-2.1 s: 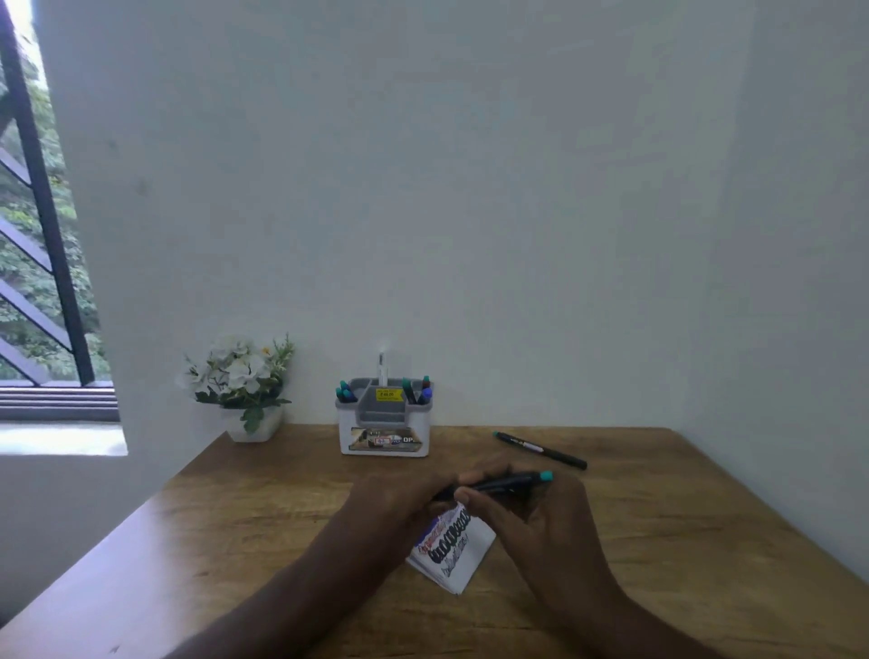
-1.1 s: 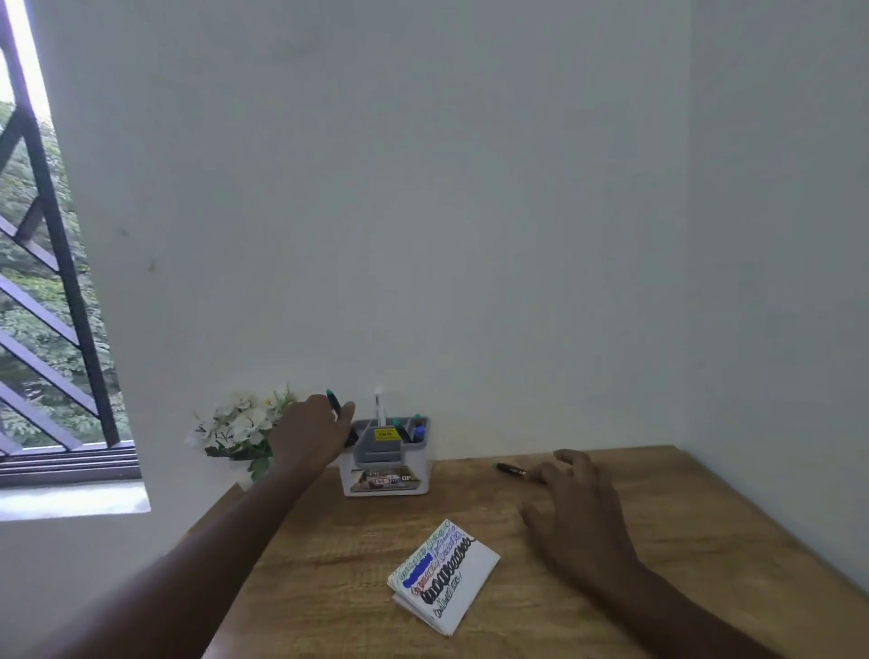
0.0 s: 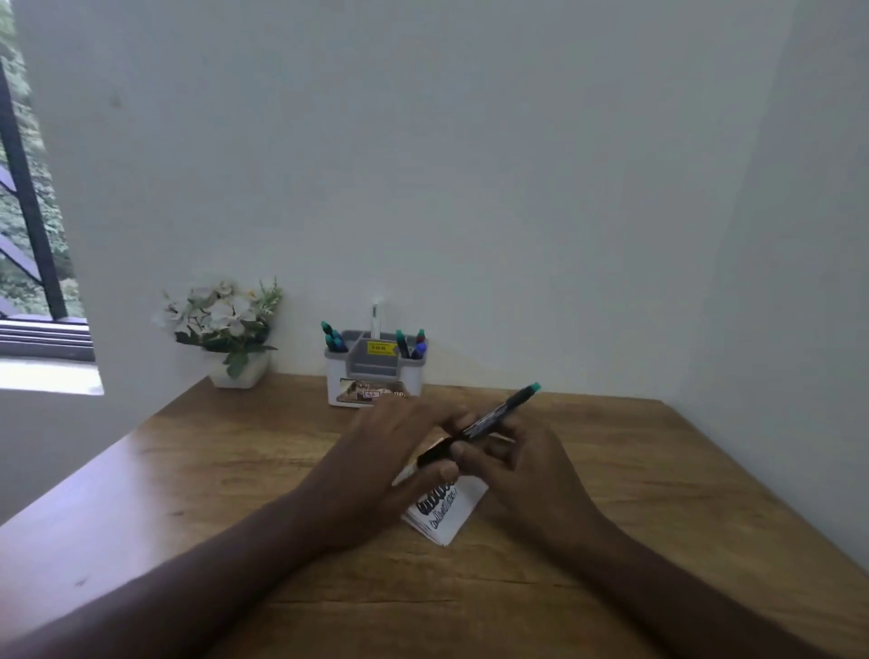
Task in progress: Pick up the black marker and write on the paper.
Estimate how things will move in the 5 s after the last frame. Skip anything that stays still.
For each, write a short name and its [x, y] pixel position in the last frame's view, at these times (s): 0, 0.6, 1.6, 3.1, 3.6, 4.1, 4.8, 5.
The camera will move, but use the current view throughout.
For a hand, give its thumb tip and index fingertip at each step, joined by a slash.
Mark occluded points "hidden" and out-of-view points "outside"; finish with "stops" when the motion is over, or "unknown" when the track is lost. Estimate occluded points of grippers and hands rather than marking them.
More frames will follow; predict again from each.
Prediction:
black marker with teal end and white lettering: [479, 425] [478, 435] [524, 458] [518, 448] [518, 448] [521, 448] [526, 443] [531, 437]
left hand: [452, 456]/[463, 407] [454, 448]/[460, 452] [451, 505]/[460, 455] stops
right hand: [457, 442]/[457, 425] [459, 434]/[444, 465] [475, 463]/[472, 465] [471, 467]/[473, 473] [471, 467]/[472, 471] [473, 467]/[473, 471] [483, 460]/[483, 466] [485, 453]/[485, 450]

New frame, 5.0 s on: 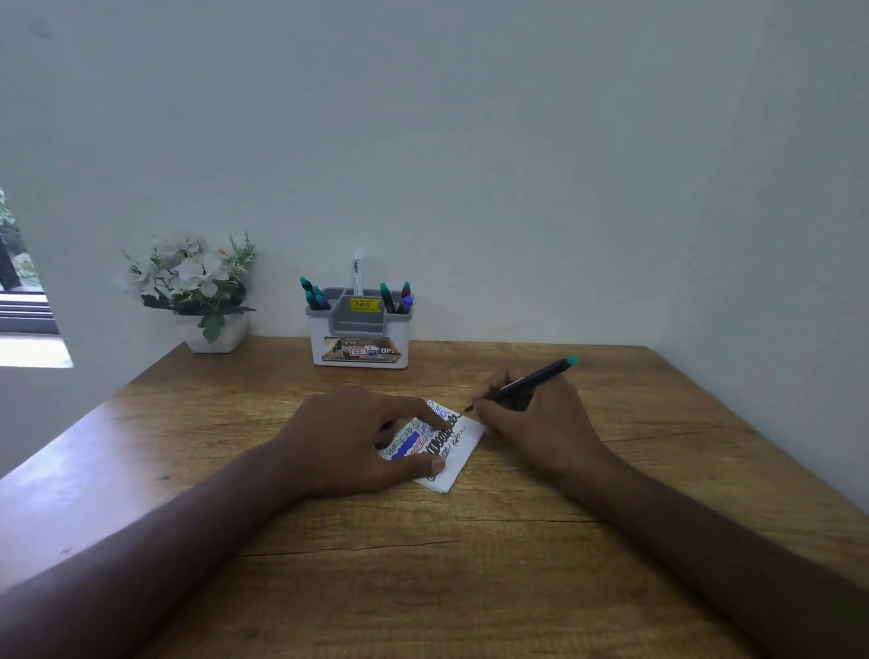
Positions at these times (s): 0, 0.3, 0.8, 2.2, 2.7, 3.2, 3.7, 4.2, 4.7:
black marker with teal end and white lettering: [523, 383] [527, 396] [503, 423] [512, 409] [509, 408] [507, 411] [508, 409] [511, 406] [513, 403]
left hand: [446, 456]/[450, 410] [431, 431]/[444, 405] stops
right hand: [477, 402]/[477, 399] [475, 429]/[474, 418] [455, 452]/[458, 455] [464, 431]/[469, 440] [462, 429]/[467, 440] [458, 432]/[461, 439] [458, 431]/[460, 437] [463, 426]/[465, 434] [466, 424]/[470, 433]

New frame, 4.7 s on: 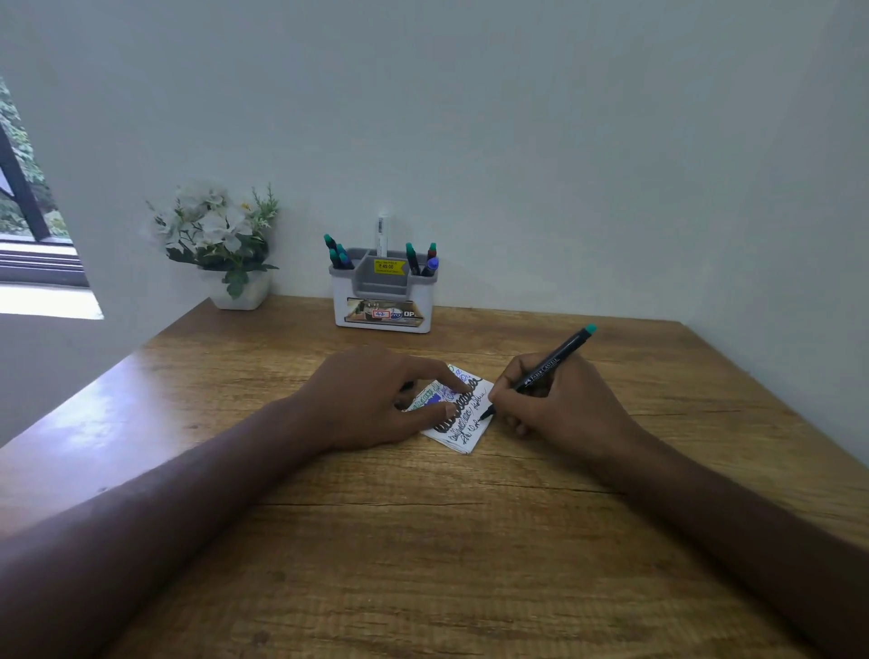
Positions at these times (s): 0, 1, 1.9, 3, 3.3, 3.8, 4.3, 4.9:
black marker with teal end and white lettering: [540, 371] [541, 368] [549, 361] [570, 315] [545, 338] [501, 357] [487, 347] [342, 177]
left hand: [455, 398]/[467, 371] [455, 400]/[467, 372] [454, 402]/[468, 374] [433, 358]/[460, 319] [437, 366]/[455, 338] [444, 369]/[466, 348] [454, 361]/[470, 336] [360, 173]/[345, 171]
right hand: [491, 390]/[495, 399] [492, 387]/[495, 393] [506, 382]/[507, 391] [544, 321]/[542, 310] [542, 329]/[523, 332] [500, 357]/[493, 350] [482, 347]/[480, 340] [478, 386]/[479, 374]

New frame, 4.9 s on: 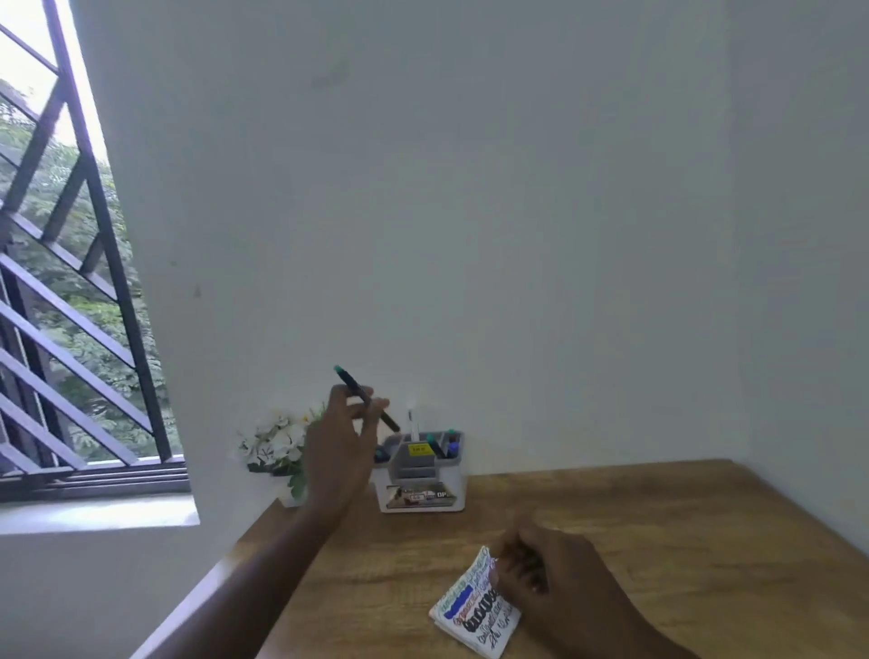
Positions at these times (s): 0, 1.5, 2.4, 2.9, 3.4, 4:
black marker with teal end and white lettering: [367, 398] [439, 439] [439, 439] hidden hidden hidden
left hand: [378, 395]/[368, 395] [488, 624]/[482, 575] [461, 596]/[442, 542] [452, 590]/[431, 538] [445, 583]/[436, 531] [428, 578]/[421, 527]
right hand: [497, 578]/[496, 564] [499, 563]/[511, 538] [503, 577]/[510, 533] [506, 559]/[523, 517] [510, 564]/[523, 522] [500, 553]/[520, 519]

